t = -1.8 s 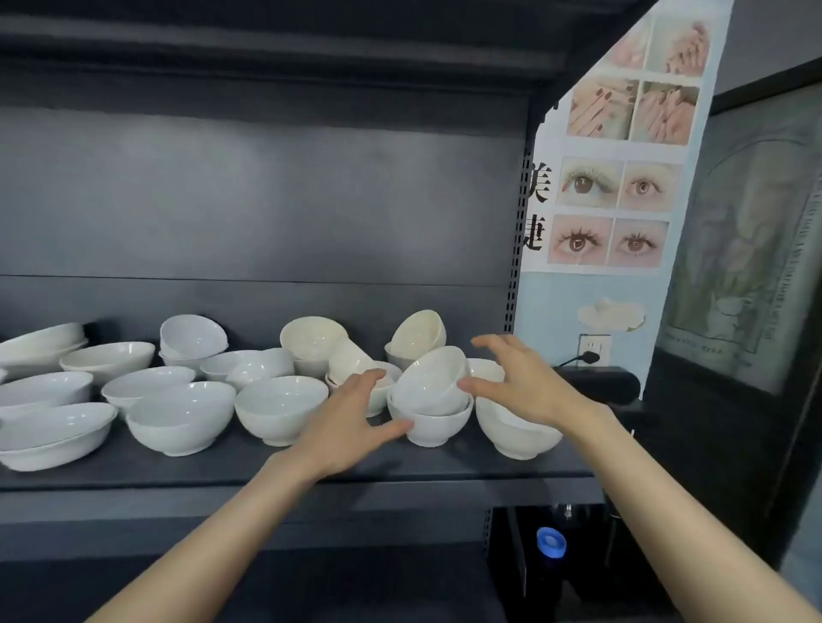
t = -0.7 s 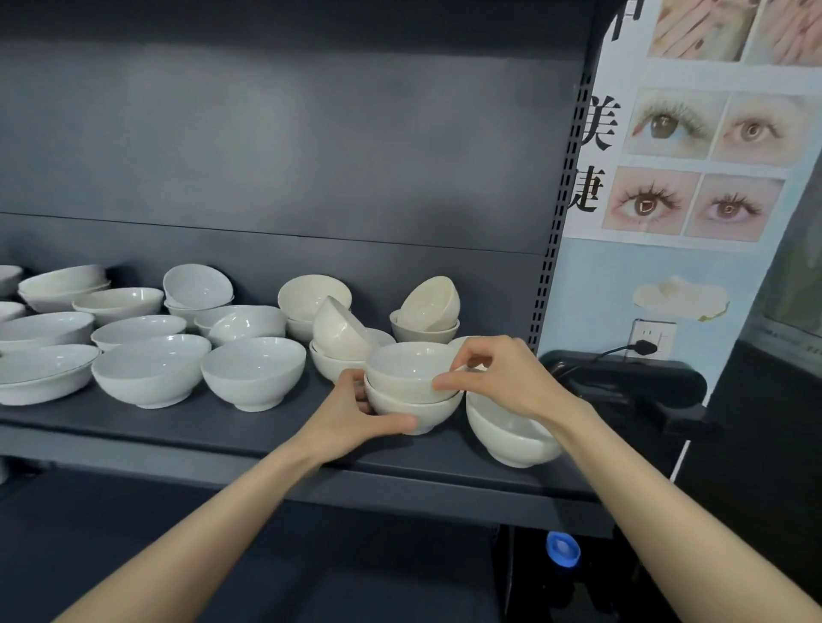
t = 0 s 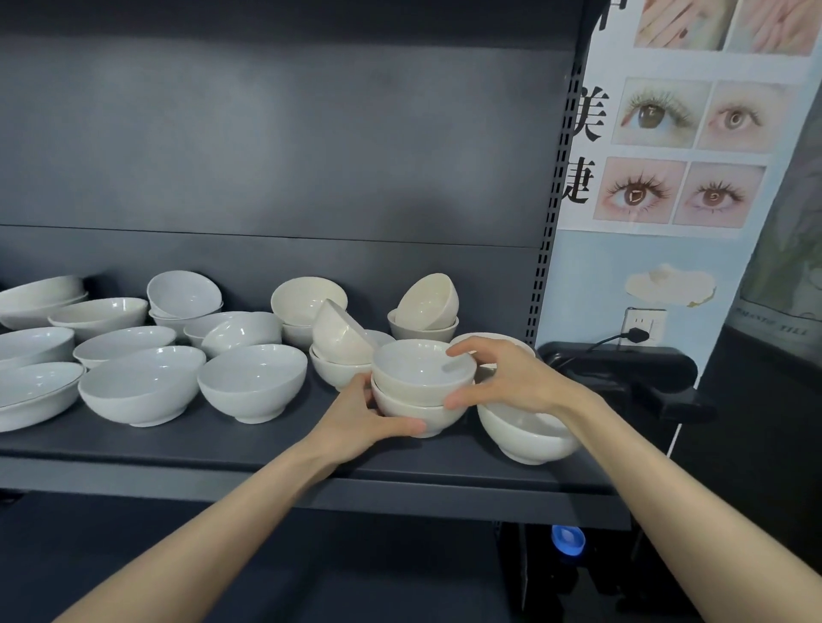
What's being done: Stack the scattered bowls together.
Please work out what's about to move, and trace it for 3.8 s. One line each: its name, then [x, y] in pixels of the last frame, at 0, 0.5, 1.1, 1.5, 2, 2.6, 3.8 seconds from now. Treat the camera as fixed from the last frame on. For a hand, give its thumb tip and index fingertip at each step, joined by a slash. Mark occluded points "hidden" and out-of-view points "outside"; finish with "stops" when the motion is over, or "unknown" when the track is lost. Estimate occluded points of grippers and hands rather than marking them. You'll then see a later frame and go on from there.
white ceramic bowl: [424, 370] [425, 339] [548, 349] [546, 372] [546, 372] [444, 359] [429, 356]
white ceramic bowl: [421, 414] [423, 382] [543, 395] [542, 415] [542, 419] [443, 403] [427, 399]
white ceramic bowl: [528, 435] [528, 435] [528, 435] [528, 435] [531, 443] [438, 428] [427, 425]
left hand: [430, 430]/[397, 377] [435, 402]/[396, 348] [549, 410]/[508, 353] [548, 429]/[510, 371] [550, 449]/[509, 373] [444, 431]/[419, 365] [420, 408]/[407, 362]
right hand: [441, 403]/[440, 356] [450, 371]/[454, 317] [578, 384]/[580, 329] [571, 409]/[574, 352] [568, 411]/[573, 355] [464, 392]/[476, 339] [449, 384]/[462, 337]

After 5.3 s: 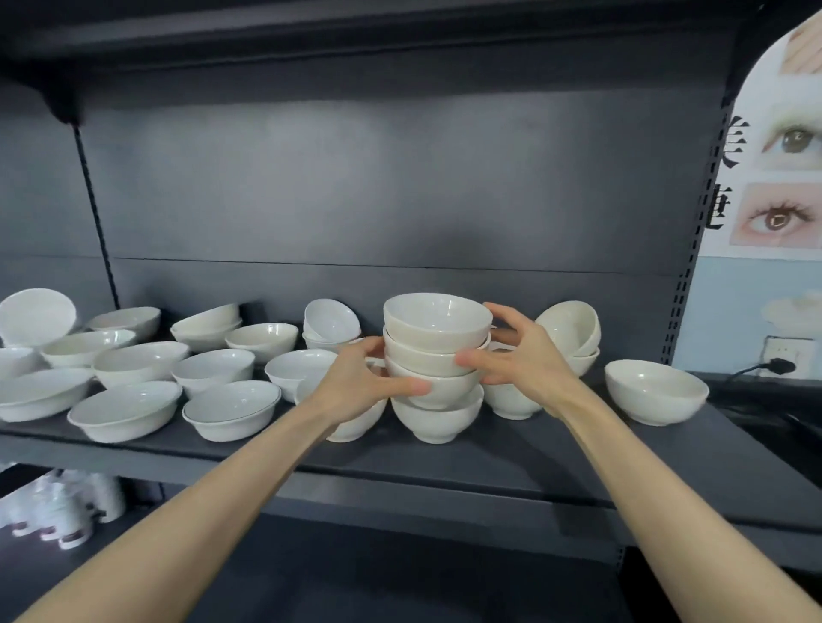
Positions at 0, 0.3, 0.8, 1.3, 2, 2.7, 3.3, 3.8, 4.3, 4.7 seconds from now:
white ceramic bowl: [437, 321] [430, 335] [428, 343] [429, 343] [474, 356] [684, 380] [724, 375] [725, 375] [737, 376] [787, 375]
white ceramic bowl: [435, 361] [430, 373] [429, 382] [430, 382] [472, 398] [673, 426] [714, 423] [714, 423] [724, 425] [774, 423]
white ceramic bowl: [435, 390] [427, 396] [427, 400] [428, 400] [469, 421] [685, 453] [726, 446] [728, 445] [740, 448] [792, 445]
white ceramic bowl: [437, 421] [437, 421] [437, 421] [437, 423] [473, 445] [665, 474] [705, 467] [708, 467] [720, 470] [775, 467]
left hand: [424, 388]/[409, 354] [427, 396]/[412, 363] [424, 400]/[412, 376] [429, 419]/[414, 368] [460, 441]/[454, 387] [668, 472]/[627, 408] [705, 464]/[657, 400] [715, 464]/[654, 391] [744, 472]/[654, 397] [781, 462]/[697, 396]
right hand: [453, 357]/[473, 303] [446, 371]/[469, 321] [449, 379]/[471, 325] [452, 391]/[470, 328] [493, 410]/[521, 337] [712, 440]/[706, 355] [755, 431]/[745, 352] [753, 427]/[748, 351] [763, 430]/[751, 352] outside/[817, 352]

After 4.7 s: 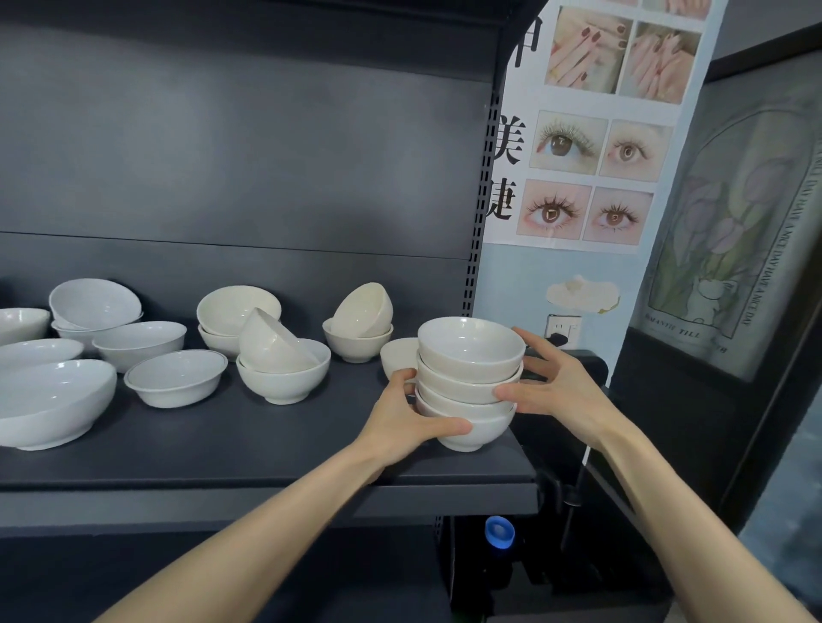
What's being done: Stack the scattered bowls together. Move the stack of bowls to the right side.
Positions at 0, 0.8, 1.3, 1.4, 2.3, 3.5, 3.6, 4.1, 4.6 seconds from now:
white ceramic bowl: [470, 348] [459, 336] [457, 336] [456, 336] [465, 310] [434, 294] stops
white ceramic bowl: [467, 390] [456, 376] [455, 377] [454, 377] [463, 339] [434, 317] stops
white ceramic bowl: [466, 410] [455, 392] [453, 393] [452, 393] [463, 353] [432, 328] stops
white ceramic bowl: [469, 429] [456, 412] [456, 412] [455, 412] [464, 369] [424, 343] stops
cream ceramic bowl: [399, 357] [392, 343] [380, 348] [376, 348] [377, 360] [387, 362] [387, 362] [381, 352] [342, 279]
left hand: [468, 425]/[428, 370] [454, 408]/[418, 345] [455, 406]/[415, 368] [455, 405]/[413, 369] [467, 363]/[437, 344] [393, 319]/[383, 320] [378, 318]/[369, 317] [328, 300]/[319, 299] [310, 321]/[300, 291]
right hand: [495, 392]/[503, 326] [478, 375]/[491, 315] [478, 375]/[489, 315] [479, 374]/[487, 316] [484, 342]/[492, 298] [445, 328]/[452, 318] [427, 342]/[433, 329] [394, 363]/[405, 360] [351, 289]/[362, 289]

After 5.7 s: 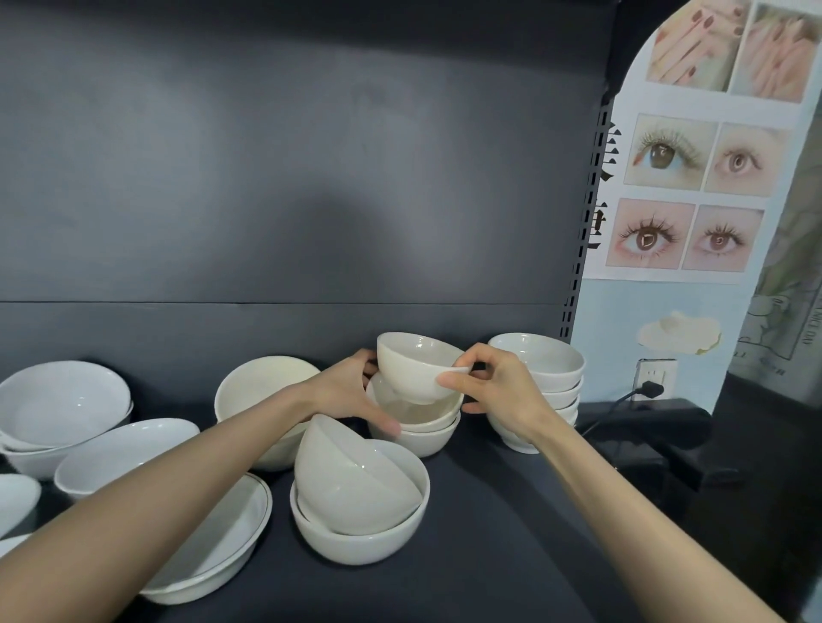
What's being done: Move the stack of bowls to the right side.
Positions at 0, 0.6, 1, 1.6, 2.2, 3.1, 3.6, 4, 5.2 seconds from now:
cream ceramic bowl: [423, 367] [413, 377] [409, 382] [408, 391] [422, 401] stops
off-white ceramic bowl: [356, 477] [356, 477] [356, 477] [356, 477] [356, 477] [354, 483] [359, 474] [368, 476] [444, 481]
off-white ceramic bowl: [360, 540] [360, 540] [360, 540] [360, 540] [360, 540] [378, 551] [369, 537] [375, 544] [455, 550]
left hand: [397, 433]/[390, 366] [405, 407]/[376, 363] [395, 422]/[378, 385] [394, 421]/[380, 396] [363, 378]/[359, 378] [376, 541]/[330, 485] [387, 558]/[325, 478] [400, 571]/[346, 503] [477, 596]/[394, 507]
right hand: [437, 378]/[457, 377] [428, 397]/[444, 391] [425, 407]/[440, 401] [426, 408]/[438, 404] [435, 387]/[439, 381] [389, 503]/[372, 501] [401, 510]/[378, 493] [411, 518]/[411, 488] [497, 534]/[504, 502]

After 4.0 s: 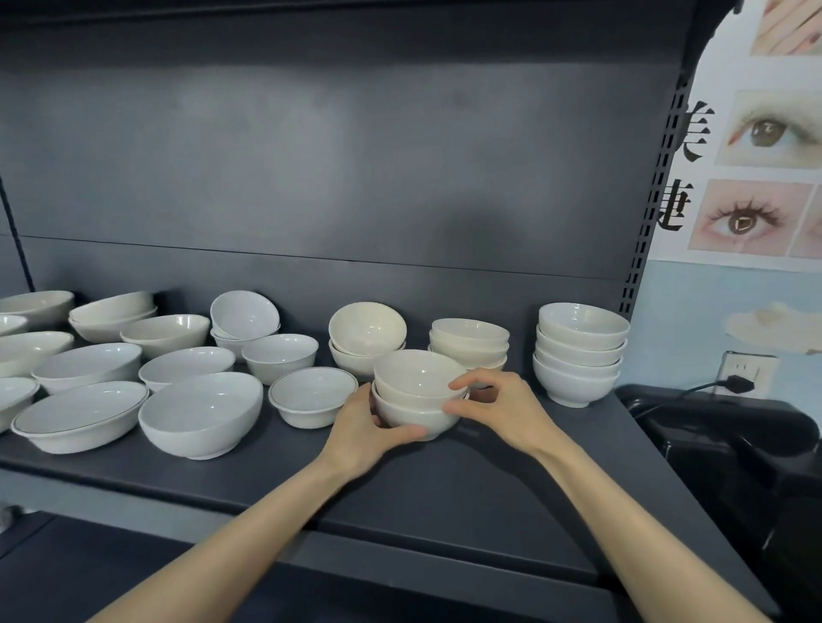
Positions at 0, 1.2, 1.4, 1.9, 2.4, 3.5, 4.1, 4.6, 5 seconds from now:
off-white ceramic bowl: [420, 378] [471, 389] [473, 390] [474, 386] [477, 276] [471, 307] [471, 306] [479, 287] [493, 384]
off-white ceramic bowl: [419, 419] [469, 432] [472, 433] [474, 430] [476, 312] [468, 334] [468, 334] [477, 321] [492, 428]
left hand: [431, 433]/[403, 390] [477, 451]/[436, 403] [480, 450]/[439, 406] [476, 455]/[439, 401] [467, 327]/[444, 288] [457, 344]/[444, 313] [458, 339]/[442, 316] [474, 330]/[443, 296] [490, 449]/[458, 376]
right hand: [444, 405]/[448, 389] [504, 426]/[515, 408] [508, 425]/[519, 407] [509, 425]/[519, 402] [501, 301]/[512, 281] [480, 321]/[495, 303] [482, 320]/[494, 302] [499, 311]/[511, 290] [524, 422]/[538, 398]

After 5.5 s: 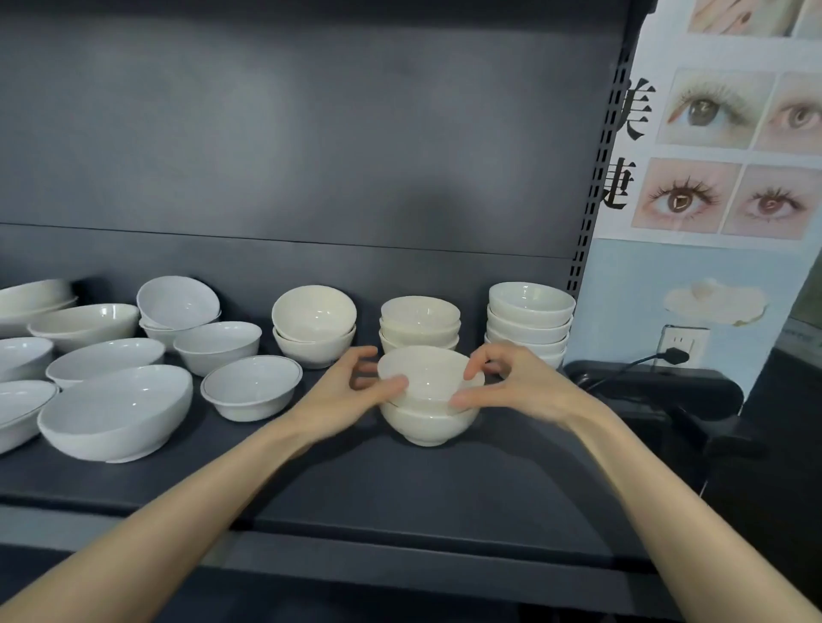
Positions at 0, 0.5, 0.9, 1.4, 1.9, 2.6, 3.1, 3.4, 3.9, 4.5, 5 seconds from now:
cream ceramic bowl: [420, 313] [418, 313] [417, 314] [415, 300] [412, 291] [550, 407] [532, 414] [527, 422] stops
off-white ceramic bowl: [429, 376] [431, 380] [431, 380] [431, 380] [431, 380] [431, 379] [422, 376] [422, 376] [417, 367] [430, 272] [425, 283]
off-white ceramic bowl: [429, 425] [429, 425] [429, 425] [429, 425] [429, 425] [436, 423] [425, 417] [423, 419] [421, 411] [429, 305] [423, 312]
left hand: [413, 383]/[390, 352] [398, 313]/[382, 307] [387, 303]/[392, 309] [384, 282]/[381, 280] [375, 284]/[371, 261] [453, 422]/[404, 360] [438, 421]/[395, 367] [453, 446]/[382, 364] [441, 434]/[394, 368] [440, 316]/[403, 269] [440, 318]/[399, 276]
right hand: [449, 403]/[463, 383] [426, 318]/[436, 295] [421, 331]/[428, 331] [424, 302]/[429, 300] [428, 315]/[437, 305] [585, 446]/[594, 436] [557, 442]/[561, 417] [485, 395]/[480, 350] [451, 386]/[457, 385] [443, 281]/[450, 283] [430, 285]/[438, 291]

